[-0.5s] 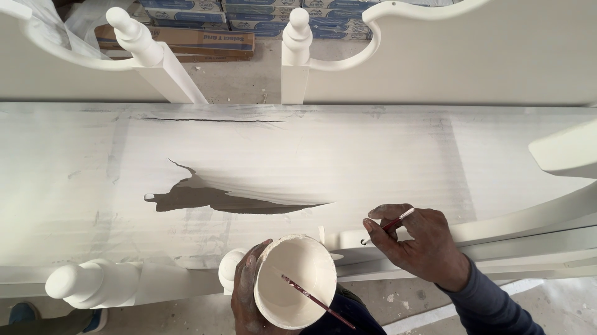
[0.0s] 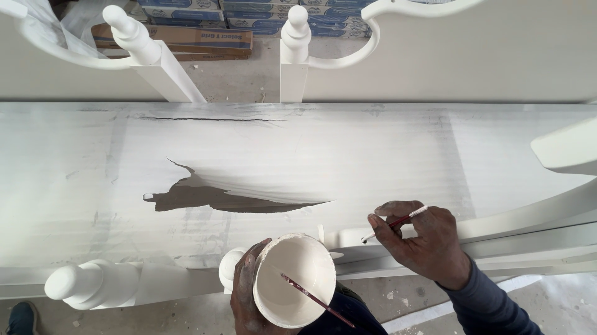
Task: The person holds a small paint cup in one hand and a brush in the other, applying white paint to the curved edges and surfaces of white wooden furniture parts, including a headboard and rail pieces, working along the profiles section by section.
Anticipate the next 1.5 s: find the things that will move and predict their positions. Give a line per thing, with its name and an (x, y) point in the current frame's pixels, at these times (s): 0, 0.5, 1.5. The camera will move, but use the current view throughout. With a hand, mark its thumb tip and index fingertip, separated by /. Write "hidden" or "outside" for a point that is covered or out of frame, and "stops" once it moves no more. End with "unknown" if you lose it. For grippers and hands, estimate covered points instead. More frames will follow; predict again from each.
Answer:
thin red-handled paintbrush: (396, 222) (444, 237) (482, 211)
right hand: (373, 223)/(385, 212) (421, 229)/(433, 215) (420, 227)/(462, 190)

